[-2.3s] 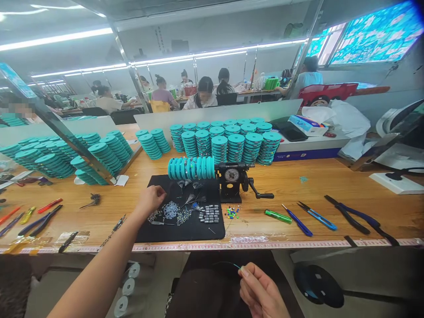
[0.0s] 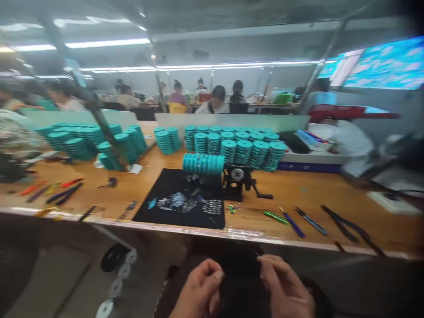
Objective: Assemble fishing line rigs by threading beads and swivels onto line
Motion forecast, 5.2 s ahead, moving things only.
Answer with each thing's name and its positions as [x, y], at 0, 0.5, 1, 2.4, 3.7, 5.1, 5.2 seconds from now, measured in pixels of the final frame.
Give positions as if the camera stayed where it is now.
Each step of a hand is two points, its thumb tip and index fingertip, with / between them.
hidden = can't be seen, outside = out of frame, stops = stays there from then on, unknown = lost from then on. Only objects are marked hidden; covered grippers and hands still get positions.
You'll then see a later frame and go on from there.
thin fishing line with teal sleeve: [257, 255] [242, 274] [240, 264] [237, 280] [239, 284] [244, 285] [245, 285]
small metal swivel: hidden hidden [230, 268] [234, 279] [237, 280] hidden hidden
left hand: [223, 268]/[222, 279] [239, 278]/[237, 286] [231, 268]/[230, 273] [236, 279]/[233, 297] [240, 277]/[229, 290] [249, 285]/[241, 300] [247, 283]/[243, 301]
right hand: [267, 268]/[273, 272] [251, 284]/[247, 287] [243, 268]/[244, 282] [238, 276]/[238, 281] [242, 291]/[246, 301] [245, 284]/[245, 290] [245, 283]/[246, 290]

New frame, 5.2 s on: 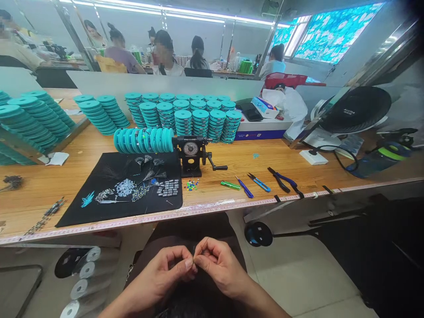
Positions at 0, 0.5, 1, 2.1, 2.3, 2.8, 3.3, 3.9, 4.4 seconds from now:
thin fishing line with teal sleeve: [193, 258] [190, 250] [185, 219] [185, 215] [182, 214] [185, 209] [181, 209] [186, 205] [190, 202]
small metal swivel: hidden [189, 251] hidden [183, 219] [181, 216] [182, 211] hidden hidden hidden
left hand: [194, 257]/[192, 273] [190, 255]/[187, 264] [168, 235]/[167, 244] [180, 217]/[182, 220] [178, 215]/[181, 219] [182, 216]/[180, 224] [184, 216]/[185, 222] [182, 219]/[191, 220] [182, 211]/[184, 217]
right hand: [194, 256]/[196, 261] [191, 253]/[191, 250] [195, 217]/[193, 220] [185, 234]/[181, 237] [182, 240]/[179, 240] [189, 218]/[188, 218] [185, 213]/[183, 217] [183, 206]/[183, 208] [201, 195]/[201, 199]

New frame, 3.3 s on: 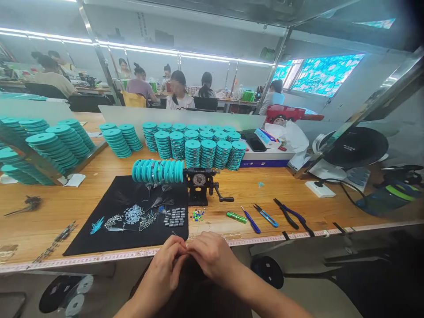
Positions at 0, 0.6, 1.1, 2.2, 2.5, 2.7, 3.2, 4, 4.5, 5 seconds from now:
thin fishing line with teal sleeve: [187, 246] [192, 241] [196, 239] [189, 237] [200, 239] [197, 244] [197, 242] [197, 244] [195, 242] [200, 246]
left hand: [190, 255]/[191, 263] [188, 258]/[196, 259] [188, 249]/[190, 255] [187, 251]/[196, 254] [193, 247]/[193, 254] [193, 249]/[194, 255] [191, 251]/[195, 256] [197, 248]/[193, 256] [191, 252]/[195, 259] [194, 249]/[188, 257]
right hand: [191, 250]/[188, 255] [189, 241]/[188, 243] [209, 233]/[208, 237] [189, 235]/[188, 240] [208, 233]/[208, 237] [200, 255]/[200, 256] [204, 250]/[195, 253] [195, 261]/[194, 258] [199, 239]/[194, 245] [209, 249]/[208, 256]

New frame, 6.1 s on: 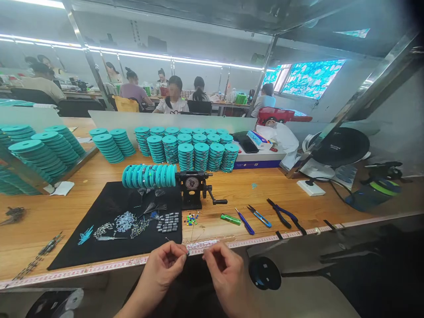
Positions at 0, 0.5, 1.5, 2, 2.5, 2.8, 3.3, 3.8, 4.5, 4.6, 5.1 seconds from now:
thin fishing line with teal sleeve: [193, 249] [187, 248] [187, 249] [185, 243] [188, 244] [192, 236] [189, 238] [185, 240] [177, 253] [171, 262] [182, 256]
small metal swivel: [187, 253] [187, 253] [185, 253] [185, 246] [185, 246] [185, 247] [184, 247] [182, 246] [179, 256] [178, 257] [176, 264]
left hand: [188, 254]/[183, 262] [184, 256]/[184, 265] [184, 252]/[183, 262] [183, 250]/[184, 257] [189, 248]/[190, 256] [186, 248]/[185, 256] [184, 250]/[185, 257] [183, 249]/[180, 258] [177, 259]/[171, 273] [170, 271]/[165, 286] [175, 266]/[174, 274]
right hand: [202, 249]/[202, 256] [194, 253]/[186, 257] [192, 263]/[189, 271] [189, 242]/[186, 247] [189, 245]/[183, 252] [206, 227]/[202, 229] [194, 238]/[194, 245] [190, 242]/[188, 241] [176, 256]/[177, 262] [170, 266]/[172, 273] [194, 260]/[191, 266]

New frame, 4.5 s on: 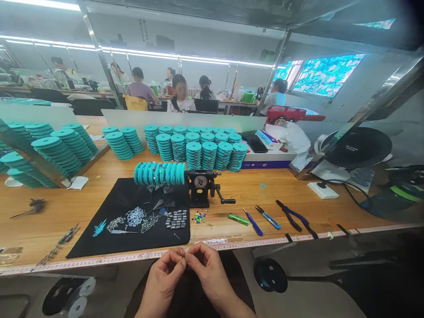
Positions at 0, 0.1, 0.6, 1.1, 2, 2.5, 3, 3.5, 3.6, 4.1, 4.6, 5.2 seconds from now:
thin fishing line with teal sleeve: [187, 250] [181, 259] [191, 253] [200, 244] [211, 243] [197, 249] [194, 261] [201, 270] [199, 270] [170, 256] [193, 254] [190, 251]
small metal swivel: [188, 253] [188, 254] [186, 261] [194, 247] [195, 247] [196, 256] [198, 265] [201, 275] [199, 274] [165, 259] [191, 258] [189, 255]
left hand: [187, 257]/[181, 269] [181, 267]/[175, 281] [184, 263]/[183, 271] [192, 250]/[193, 256] [194, 250]/[193, 256] [197, 257]/[195, 267] [198, 262]/[192, 277] [206, 277]/[197, 292] [201, 274]/[193, 288] [166, 259]/[163, 267] [191, 257]/[190, 263] [191, 255]/[192, 257]
right hand: [186, 253]/[187, 259] [180, 263]/[182, 270] [204, 259]/[201, 265] [216, 248]/[212, 251] [236, 243]/[234, 246] [205, 275]/[200, 273] [190, 281]/[191, 289] [205, 276]/[203, 276] [204, 271]/[202, 271] [179, 259]/[179, 265] [195, 281]/[190, 286] [193, 251]/[191, 254]

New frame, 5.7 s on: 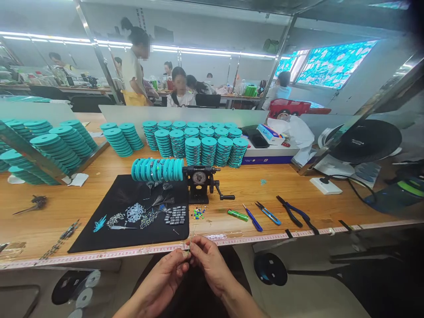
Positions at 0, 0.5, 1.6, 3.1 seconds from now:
thin fishing line with teal sleeve: [187, 246] [185, 245] [189, 246] [185, 236]
left hand: [189, 252]/[190, 251] [184, 248]/[184, 257] [192, 252]/[193, 254] [190, 248]/[191, 251]
right hand: [190, 243]/[187, 247] [187, 244]/[185, 241] [192, 244]/[193, 246] [187, 232]/[184, 237]

